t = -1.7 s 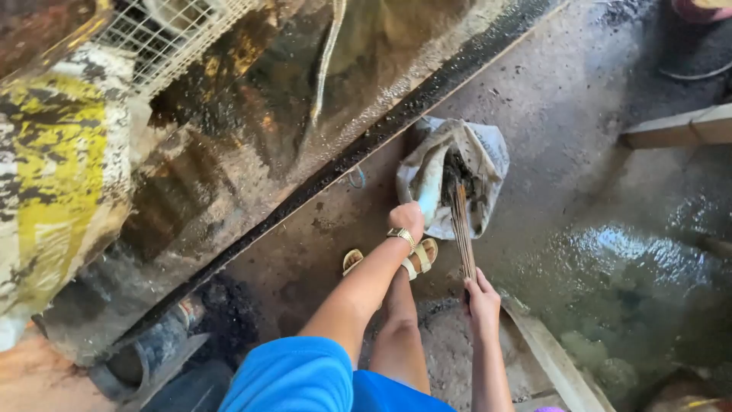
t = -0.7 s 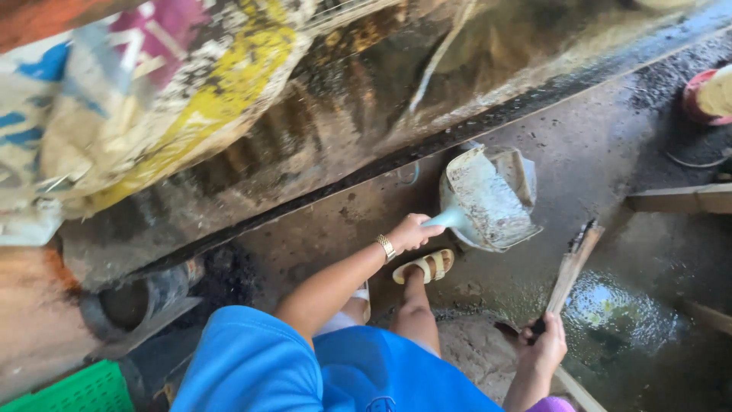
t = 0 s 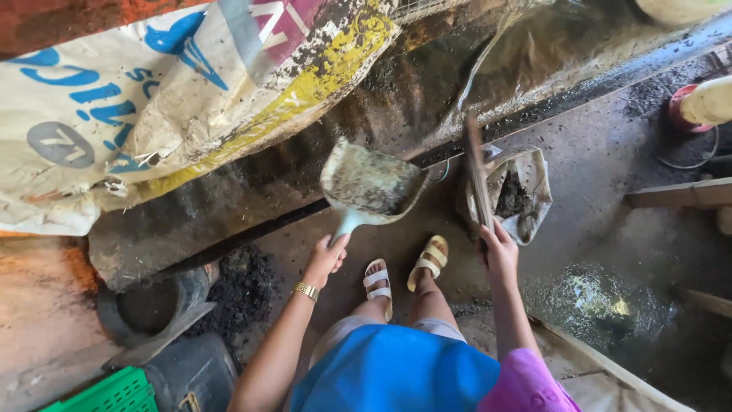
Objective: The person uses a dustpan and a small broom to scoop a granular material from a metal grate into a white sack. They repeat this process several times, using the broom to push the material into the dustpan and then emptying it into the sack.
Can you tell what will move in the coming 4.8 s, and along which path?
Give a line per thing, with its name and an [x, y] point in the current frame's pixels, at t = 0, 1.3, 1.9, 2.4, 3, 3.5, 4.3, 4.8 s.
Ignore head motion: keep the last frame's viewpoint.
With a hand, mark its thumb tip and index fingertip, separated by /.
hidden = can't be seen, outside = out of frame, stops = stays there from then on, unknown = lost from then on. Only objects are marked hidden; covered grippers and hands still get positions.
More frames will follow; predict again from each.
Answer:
light blue dustpan: [369, 188] [315, 244] [272, 235] [307, 190] [318, 176] [300, 199] [325, 190] [339, 157]
small stick broom: [478, 183] [430, 179] [394, 188] [416, 202] [381, 128] [420, 130] [405, 116] [425, 92]
left hand: [350, 234]/[345, 240] [325, 287]/[333, 293] [263, 281]/[273, 287] [292, 234]/[299, 243] [302, 222]/[309, 231] [284, 245]/[296, 249] [303, 236]/[313, 241] [318, 202]/[327, 207]
right hand: [484, 225]/[492, 215] [462, 209]/[461, 200] [415, 230]/[420, 217] [425, 262]/[435, 248] [393, 162]/[396, 146] [422, 188]/[431, 169] [412, 171]/[420, 148] [435, 143]/[438, 122]

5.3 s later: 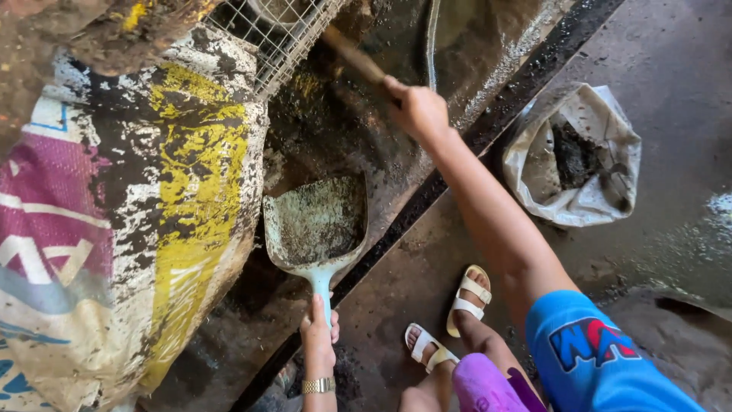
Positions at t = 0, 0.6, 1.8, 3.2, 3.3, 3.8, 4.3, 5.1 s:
light blue dustpan: [317, 229] [318, 223] [320, 218] [320, 214] [321, 215] [319, 210] stops
small stick broom: [357, 59] [334, 48] [331, 73] [379, 56] [368, 38] [332, 69] [357, 41] [332, 78]
left hand: [317, 295]/[333, 293] [318, 290]/[337, 287] [322, 286]/[338, 283] [320, 281]/[339, 279] [320, 282]/[338, 281] [319, 275]/[338, 274] stops
right hand: [389, 96]/[383, 76] [361, 78]/[350, 53] [368, 94]/[347, 71] [417, 93]/[406, 58] [400, 74]/[392, 41] [372, 88]/[348, 65] [386, 73]/[379, 42] [371, 98]/[349, 75]

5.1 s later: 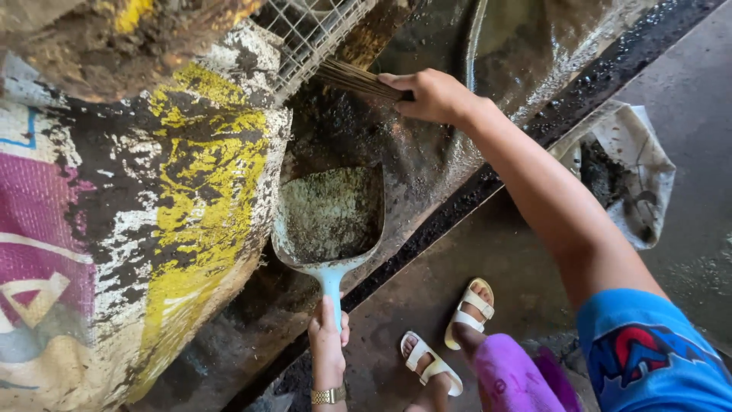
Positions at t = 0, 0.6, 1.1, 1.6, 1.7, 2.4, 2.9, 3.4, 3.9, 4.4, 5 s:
light blue dustpan: [329, 221] [331, 219] [329, 222] [325, 219] [323, 221] [324, 221] [321, 215] [321, 215] [328, 228] [328, 228] [325, 235]
small stick broom: [358, 80] [351, 45] [353, 110] [337, 86] [336, 98] [394, 99] [352, 154] [346, 172] [384, 219] [393, 203] [388, 256]
left hand: [325, 296]/[346, 293] [327, 293]/[350, 292] [326, 296]/[346, 294] [321, 293]/[341, 290] [319, 295]/[338, 291] [318, 291]/[338, 293] [315, 287]/[331, 289] [316, 284]/[330, 287] [320, 295]/[334, 298] [319, 295]/[331, 301] [321, 297]/[330, 304]
right hand: [400, 106]/[378, 77] [354, 65]/[350, 31] [412, 126]/[384, 107] [378, 115]/[357, 87] [380, 122]/[356, 97] [462, 134]/[443, 98] [409, 177]/[393, 164] [402, 197]/[383, 179] [465, 263]/[445, 225] [457, 257]/[445, 221] [450, 318]/[441, 275]

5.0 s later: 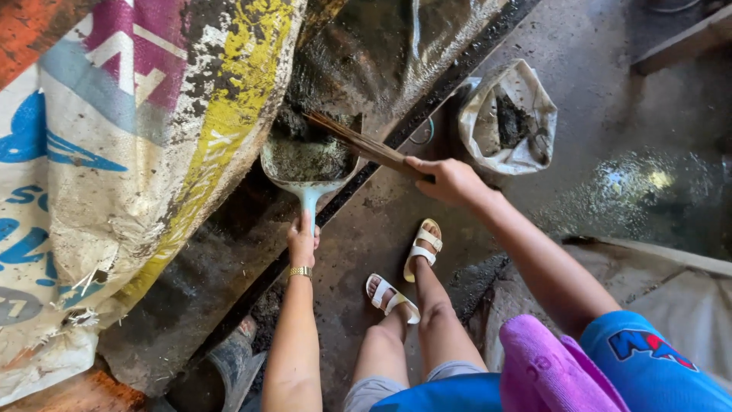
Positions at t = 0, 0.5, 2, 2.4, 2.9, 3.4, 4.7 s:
light blue dustpan: [310, 156] [409, 145] [514, 102] [518, 105] [546, 86] [530, 105] [526, 105]
small stick broom: [368, 147] [483, 171] [598, 114] [588, 108] [580, 113] [578, 119] [576, 137]
left hand: [308, 207]/[314, 217] [381, 205]/[385, 208] [509, 120]/[492, 127] [510, 120]/[494, 127] [526, 115]/[514, 110] [503, 118]/[498, 111] [513, 126]/[500, 125]
right hand: [416, 186]/[407, 160] [515, 254]/[520, 219] [607, 141]/[603, 142] [598, 137]/[593, 138] [588, 155]/[586, 143] [587, 150]/[582, 140] [599, 162]/[577, 168]

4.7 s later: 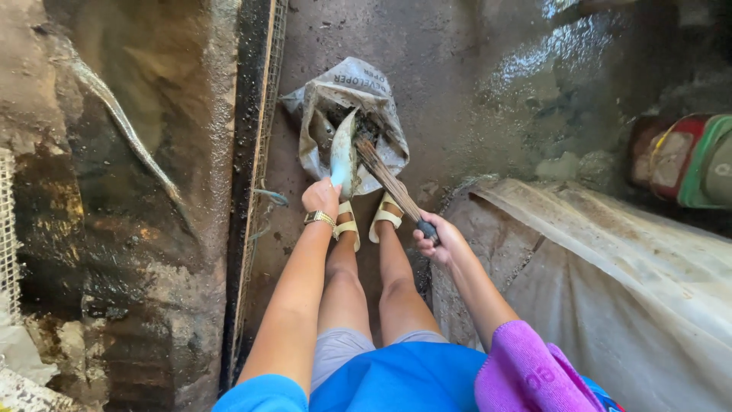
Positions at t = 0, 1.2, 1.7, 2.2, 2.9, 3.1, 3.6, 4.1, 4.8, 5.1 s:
light blue dustpan: [343, 154] [252, 276] [190, 348] [173, 340] [170, 334] [168, 331] [174, 330] [174, 330] [168, 319] [163, 320]
small stick broom: [393, 187] [355, 188] [175, 270] [191, 315] [155, 339] [144, 308] [181, 329] [180, 321] [183, 317] [189, 299]
left hand: [341, 185]/[330, 189] [264, 338]/[275, 356] [222, 389]/[236, 379] [206, 376]/[219, 366] [200, 366]/[217, 357] [202, 367]/[219, 358] [206, 364]/[221, 354] [205, 364]/[219, 355] [196, 354]/[214, 346] [198, 353]/[218, 343]
right hand: [421, 212]/[410, 215] [432, 249]/[430, 248] [247, 287]/[239, 264] [261, 326]/[250, 302] [204, 322]/[183, 308] [198, 298]/[170, 282] [238, 316]/[214, 297] [236, 318]/[215, 295] [242, 316]/[225, 289] [251, 301]/[234, 276]

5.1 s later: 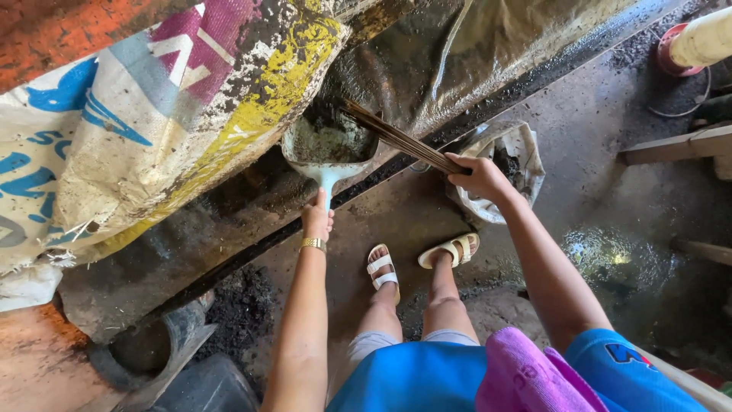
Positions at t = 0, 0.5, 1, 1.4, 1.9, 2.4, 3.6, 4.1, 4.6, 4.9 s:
light blue dustpan: [329, 143] [335, 124] [357, 112] [456, 149] [498, 167] [505, 173] [499, 165] [498, 156] [512, 156] [525, 164]
small stick broom: [403, 140] [394, 129] [416, 138] [498, 178] [542, 213] [555, 204] [543, 186] [536, 186] [545, 202] [538, 210]
left hand: [323, 189]/[330, 199] [332, 157]/[343, 170] [356, 170]/[360, 174] [424, 191]/[422, 196] [470, 195]/[461, 195] [490, 190]/[476, 191] [487, 178]/[473, 179] [489, 175]/[476, 175] [497, 182]/[486, 179] [504, 191]/[494, 184]
right hand: [448, 179]/[447, 156] [433, 175]/[435, 149] [457, 198]/[462, 170] [523, 253]/[531, 231] [542, 273]/[551, 263] [558, 251]/[560, 240] [547, 227]/[544, 218] [542, 234]/[540, 223] [554, 240]/[552, 233] [552, 236]/[543, 236]

